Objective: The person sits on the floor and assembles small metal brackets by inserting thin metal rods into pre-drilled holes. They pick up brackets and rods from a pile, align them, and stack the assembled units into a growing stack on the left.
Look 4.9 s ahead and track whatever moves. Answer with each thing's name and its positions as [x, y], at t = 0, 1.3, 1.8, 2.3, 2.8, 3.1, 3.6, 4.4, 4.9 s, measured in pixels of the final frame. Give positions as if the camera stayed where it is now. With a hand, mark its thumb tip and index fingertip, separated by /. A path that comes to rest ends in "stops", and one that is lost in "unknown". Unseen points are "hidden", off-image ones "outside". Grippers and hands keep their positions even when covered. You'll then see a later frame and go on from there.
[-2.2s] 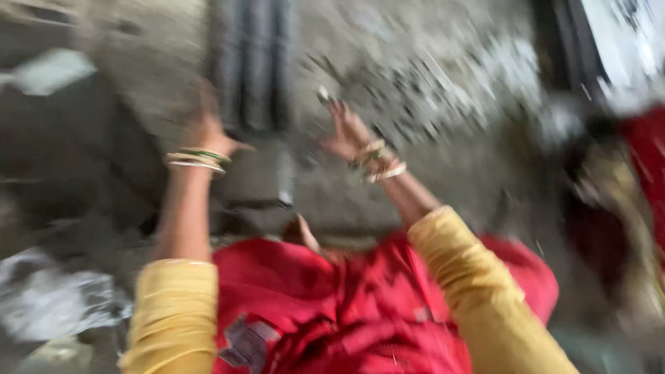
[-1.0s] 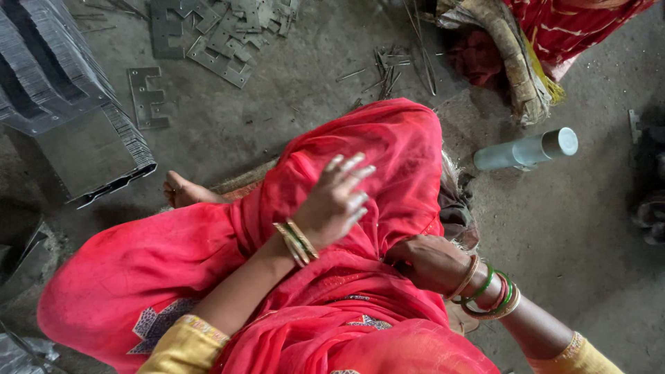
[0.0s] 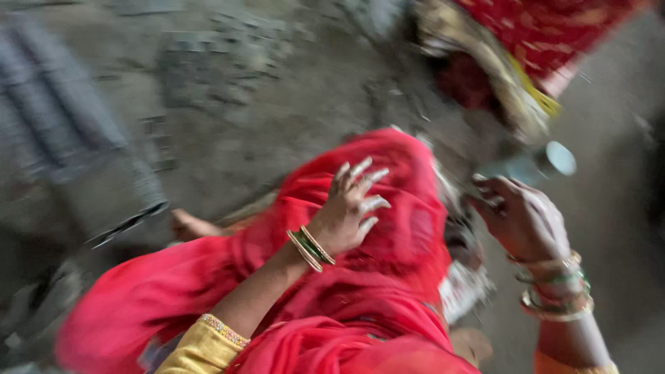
long bent wire hook tool: hidden [388, 25] outside outside outside outside outside [214, 47] [200, 45]
left hand: [375, 217]/[381, 205] [193, 151]/[183, 143] [192, 157]/[183, 147] [195, 158]/[182, 147] [199, 165]/[186, 152] [199, 159]/[186, 147] [201, 158]/[188, 145] [204, 169]/[185, 152] [203, 161]/[147, 152]
right hand: [467, 200]/[475, 181] [400, 83]/[414, 75] [339, 47]/[349, 35] outside [229, 8]/outside outside outside [261, 100]/[268, 78] [254, 88]/[256, 70]

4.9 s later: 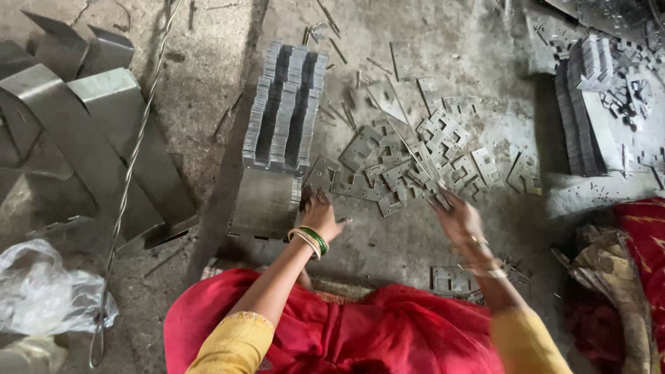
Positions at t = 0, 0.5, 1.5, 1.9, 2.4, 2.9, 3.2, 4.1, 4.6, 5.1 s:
long bent wire hook tool: [410, 145] [399, 210] [437, 92] [464, 207] [493, 131] [520, 208] [560, 227] [512, 185] stops
left hand: [349, 224]/[316, 187] [353, 223]/[320, 190] [360, 257]/[352, 215] [359, 257]/[361, 217] [367, 249]/[362, 210] [368, 245]/[365, 209] [369, 244]/[368, 209] [378, 242]/[376, 209] [382, 239]/[377, 210] [381, 238]/[377, 211]
right hand: [430, 204]/[438, 190] [453, 272]/[454, 249] [445, 144]/[457, 141] [500, 272]/[508, 257] [498, 180]/[506, 177] [518, 254]/[533, 246] [537, 255]/[550, 255] [516, 248]/[528, 235] [471, 282]/[462, 260] [463, 277]/[464, 271]

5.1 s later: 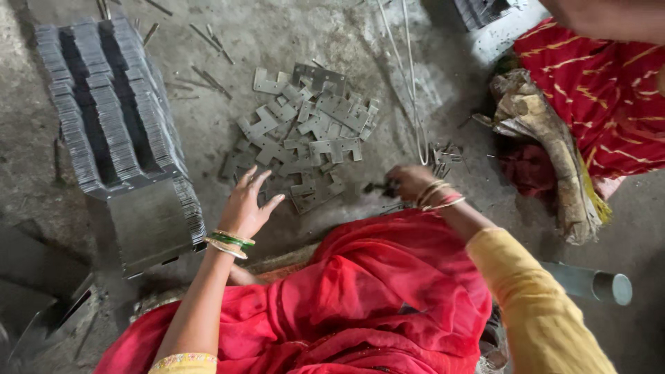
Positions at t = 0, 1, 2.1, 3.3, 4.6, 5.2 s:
bunch of E-shaped metal plates: hidden [262, 184] [244, 182] [235, 174] [230, 173] [230, 177]
left hand: [281, 197]/[265, 170] [243, 170]/[263, 165] [244, 171]/[234, 164] [220, 159]/[226, 156] [212, 156]/[214, 152] [191, 156]/[233, 156]
right hand: [387, 190]/[388, 183] [333, 162]/[328, 137] [314, 141]/[330, 125] [306, 163]/[310, 146] [274, 166]/[278, 148] [322, 207]/[304, 194]

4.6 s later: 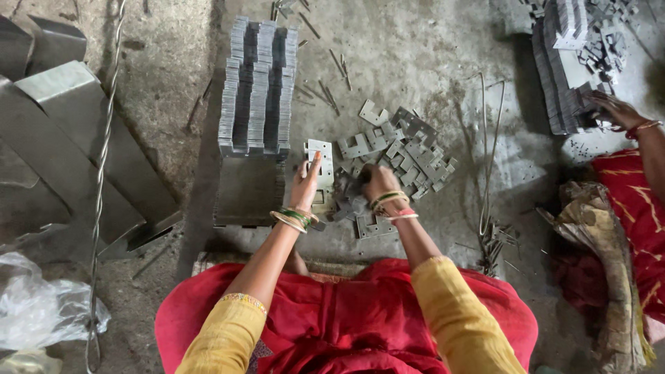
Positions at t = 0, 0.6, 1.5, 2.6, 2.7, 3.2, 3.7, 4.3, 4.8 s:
bunch of E-shaped metal plates: [320, 177] [329, 178] [336, 177] [326, 179] [327, 180] [323, 170] [316, 168] [326, 173] [325, 175]
left hand: [317, 157]/[311, 156] [310, 151]/[337, 163] [317, 160]/[332, 172] [317, 153]/[335, 163] [323, 153]/[335, 160] [299, 141]/[330, 147] [294, 139]/[319, 143] [306, 144]/[336, 155] [308, 145]/[335, 157]
right hand: [357, 184]/[365, 171] [386, 233]/[375, 216] [332, 201]/[341, 180] [383, 221]/[377, 209] [386, 212]/[382, 197] [332, 196]/[344, 179] [365, 171]/[372, 157] [392, 198]/[393, 188] [386, 213]/[388, 200]

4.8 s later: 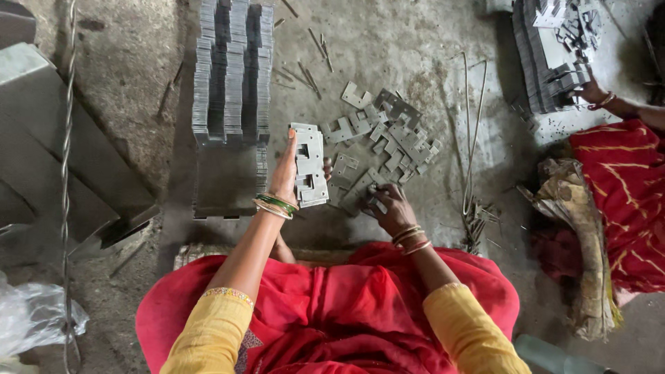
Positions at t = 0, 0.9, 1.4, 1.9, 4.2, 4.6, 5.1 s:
bunch of E-shaped metal plates: [309, 165] [313, 166] [319, 166] [308, 164] [320, 178] [320, 168] [319, 158]
left hand: [290, 135]/[318, 146] [296, 135]/[314, 141] [326, 160]/[306, 146] [314, 144]/[314, 141] [302, 143]/[305, 133] [327, 157]/[318, 145] [321, 158]/[311, 145]
right hand: [372, 203]/[373, 190] [361, 169]/[377, 155] [346, 177]/[366, 168] [337, 174]/[360, 170] [324, 126]/[320, 81] [303, 93]/[303, 30] [272, 100]/[254, 29]

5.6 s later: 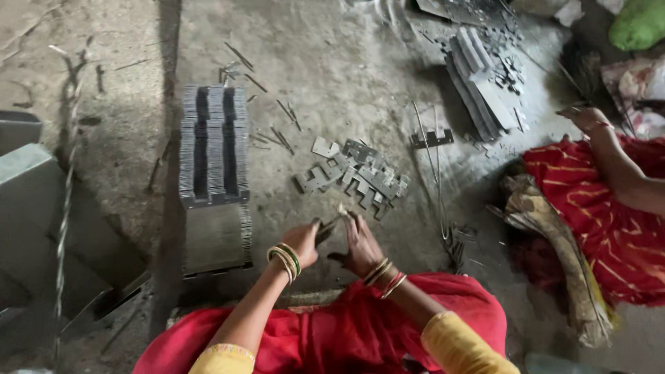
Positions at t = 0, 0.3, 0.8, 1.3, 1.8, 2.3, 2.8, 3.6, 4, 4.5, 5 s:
long bent wire hook tool: [431, 166] [431, 166] [431, 166] [431, 166] [431, 166] [431, 166] [437, 151] [426, 170] [423, 163] [491, 187] [484, 192]
bunch of E-shaped metal plates: [328, 226] [319, 249] [314, 233] [313, 226] [249, 217] hidden hidden hidden hidden hidden hidden
left hand: [309, 244]/[315, 227] [306, 256]/[309, 255] [297, 208]/[298, 231] [284, 196]/[289, 197] [298, 181]/[292, 165] [279, 175]/[275, 163] [285, 179]/[285, 171] [306, 198]/[301, 191] [306, 201]/[301, 194] stops
right hand: [329, 256]/[339, 207] [318, 263]/[321, 234] [326, 245]/[330, 227] [320, 237]/[325, 218] [265, 235]/[271, 215] [218, 217]/[214, 184] [402, 217]/[409, 214] [416, 212]/[421, 213] [419, 208]/[423, 207] [472, 214]/[485, 211] [475, 214]/[487, 207]

